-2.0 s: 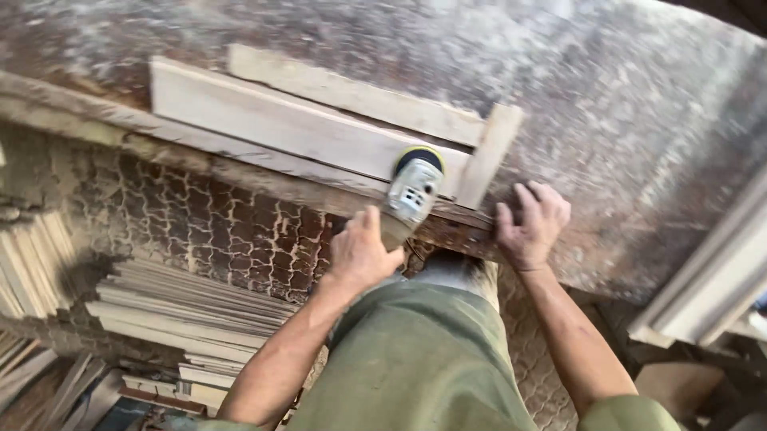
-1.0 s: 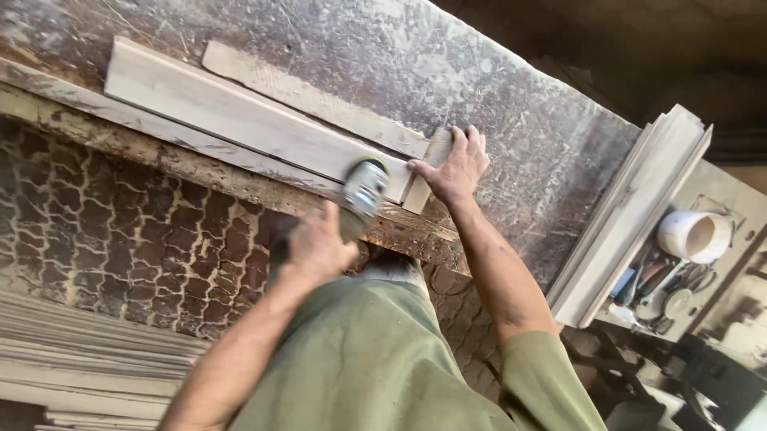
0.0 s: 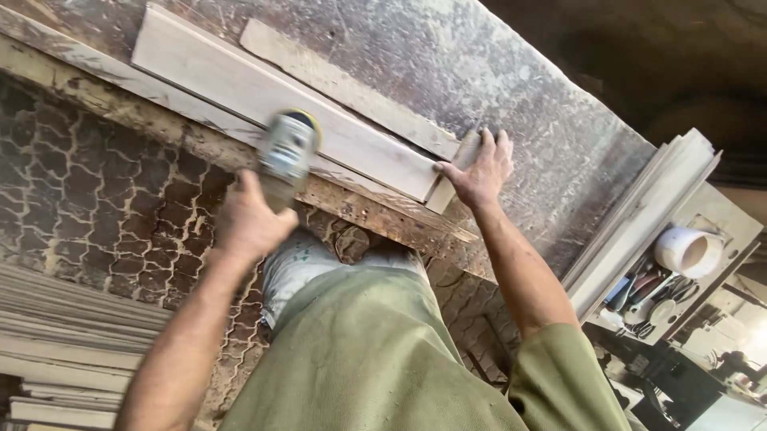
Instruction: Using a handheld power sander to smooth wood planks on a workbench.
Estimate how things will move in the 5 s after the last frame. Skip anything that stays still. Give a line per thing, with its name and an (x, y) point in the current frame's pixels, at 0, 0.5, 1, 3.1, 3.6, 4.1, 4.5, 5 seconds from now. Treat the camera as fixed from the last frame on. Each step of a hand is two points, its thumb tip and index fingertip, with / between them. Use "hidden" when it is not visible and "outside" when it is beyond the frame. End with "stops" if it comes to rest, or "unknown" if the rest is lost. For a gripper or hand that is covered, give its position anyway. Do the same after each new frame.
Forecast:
handheld power sander: (279, 180) (325, 201) (128, 145) hidden hidden (123, 239) (154, 267) (127, 285)
reddish-brown wood plank: hidden hidden hidden hidden (643, 233) (668, 237) (659, 236) (304, 91)
left hand: (288, 214)/(256, 179) (324, 236)/(302, 203) (159, 171)/(112, 149) unknown
right hand: (435, 169)/(484, 127) (438, 170)/(483, 126) (432, 166)/(479, 129) outside (514, 200)/(548, 203) (597, 283)/(606, 287) (605, 276)/(604, 278) (395, 185)/(383, 165)

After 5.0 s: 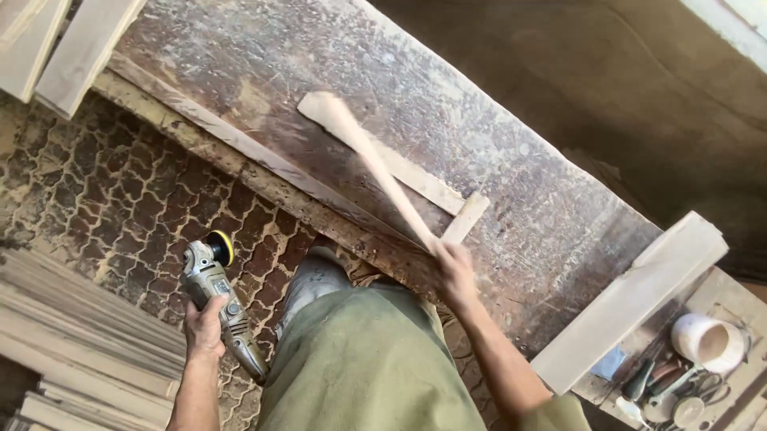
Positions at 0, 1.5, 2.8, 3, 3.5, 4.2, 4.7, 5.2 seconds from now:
handheld power sander: (218, 299) (377, 226) (234, 150) (237, 160) (411, 260) (222, 152) (404, 254) (271, 184)
reddish-brown wood plank: (383, 177) (341, 164) stops
left hand: (224, 298)/(214, 287) (378, 252)/(362, 223) (253, 177)/(221, 144) (257, 183)/(220, 150) (398, 284)/(391, 251) (244, 174)/(214, 147) (387, 281)/(380, 245) (275, 211)/(256, 183)
right hand: (437, 251)/(429, 235) (450, 268)/(456, 254) (448, 224)/(500, 213) (448, 220)/(498, 199) (453, 218)/(494, 195) (448, 217)/(500, 193) stops

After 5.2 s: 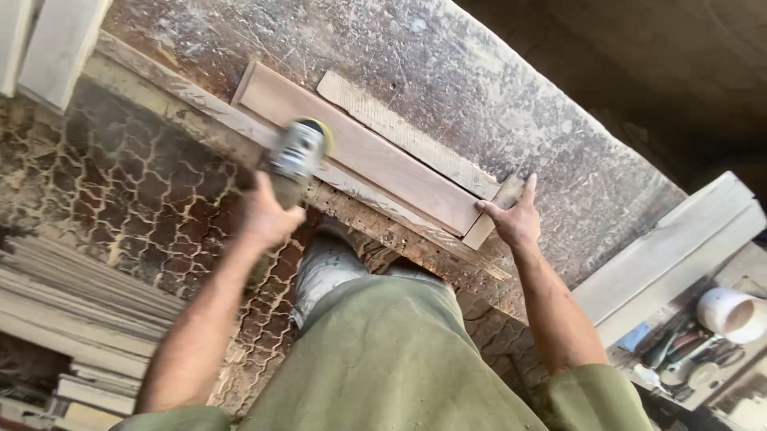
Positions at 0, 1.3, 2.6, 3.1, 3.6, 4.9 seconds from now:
handheld power sander: (289, 180) (260, 176) hidden hidden (215, 239) (143, 96)
reddish-brown wood plank: (360, 150) (335, 165) hidden hidden hidden outside
pale wood plank with knot: (657, 251) (657, 251) (657, 251) (615, 238) (611, 236) (327, 120)
left hand: (297, 210)/(271, 179) (271, 209)/(249, 186) unknown
right hand: (474, 202)/(530, 174) (377, 175)/(386, 146) (109, 62)/(120, 58) (548, 258)/(590, 282) (576, 263)/(572, 260) (428, 202)/(421, 182)

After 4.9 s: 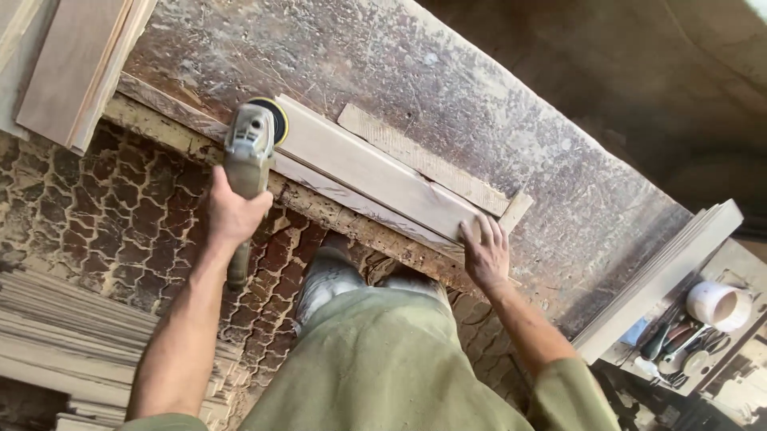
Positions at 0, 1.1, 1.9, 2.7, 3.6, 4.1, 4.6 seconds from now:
handheld power sander: (246, 174) (411, 235) (433, 251) (312, 205) (256, 192) (438, 270) (298, 302)
pale wood plank with knot: (374, 171) (369, 164) (369, 164) (369, 164) (369, 164) (369, 164) (370, 188)
left hand: (268, 198)/(241, 178) (410, 263)/(388, 226) (427, 278)/(409, 242) (332, 230)/(302, 201) (284, 211)/(240, 179) (423, 300)/(413, 263) (311, 326)/(290, 309)
right hand: (464, 237)/(458, 222) (494, 236)/(502, 228) (492, 215)/(492, 214) (481, 217)/(488, 217) (484, 213)/(492, 213) (487, 208)/(491, 209) (331, 181)/(339, 144)

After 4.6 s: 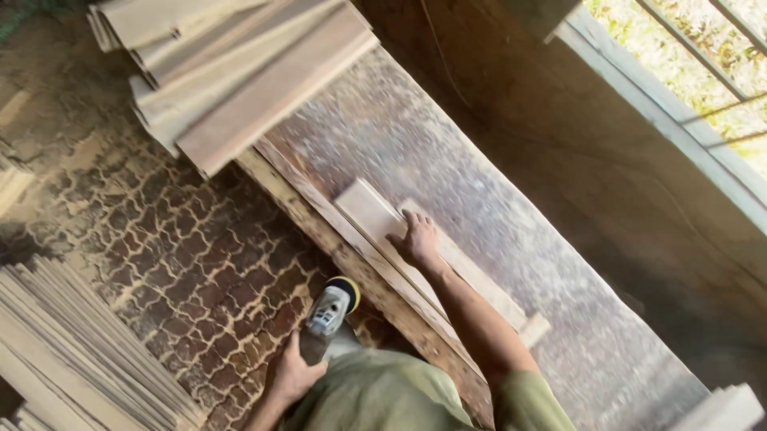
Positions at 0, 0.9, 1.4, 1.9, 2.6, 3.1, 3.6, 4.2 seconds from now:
handheld power sander: (318, 335) (173, 252) (222, 272) (273, 293) (322, 327) (301, 246) (343, 182) (479, 314)
pale wood plank with knot: (419, 254) (309, 92) hidden hidden (326, 64) stops
pale grooved wood plank: (725, 409) (725, 409) (725, 409) outside (565, 274) (441, 219) (452, 227) (437, 206)
left hand: (323, 362)/(307, 339) (186, 264)/(169, 258) unknown
right hand: (389, 237)/(405, 211) (346, 83)/(347, 101) (451, 232)/(457, 223) outside (562, 342)/(556, 330) (461, 262)/(472, 246) (495, 313)/(507, 297) (523, 339)/(529, 332)

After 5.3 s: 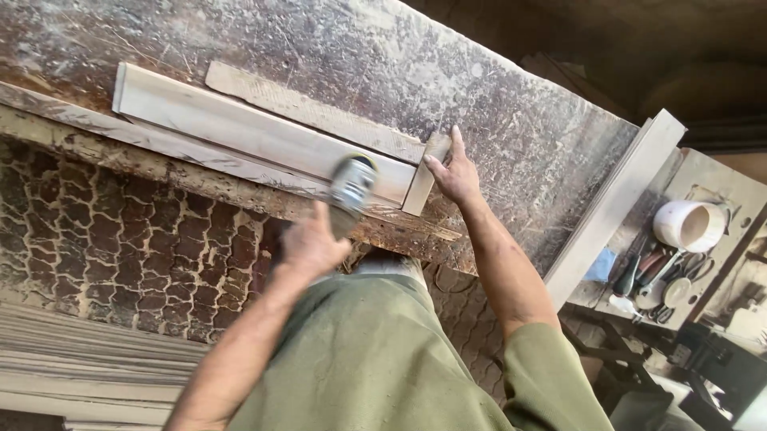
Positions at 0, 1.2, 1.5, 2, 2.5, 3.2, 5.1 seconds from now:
handheld power sander: (344, 213) (374, 230) (261, 197) (185, 183) (115, 149) (265, 201) hidden
pale grooved wood plank: (264, 134) (264, 134) (264, 134) (264, 134) (264, 134) (264, 134) outside
left hand: (343, 243)/(320, 207) (367, 260)/(354, 225) (267, 225)/(235, 195) (211, 209)/(172, 186) (150, 168)/(103, 148) (283, 229)/(245, 202) unknown
right hand: (426, 158)/(455, 129) (406, 157)/(448, 117) (405, 164)/(451, 118) (404, 161)/(453, 118) (404, 160)/(453, 118) (407, 161)/(453, 119) outside

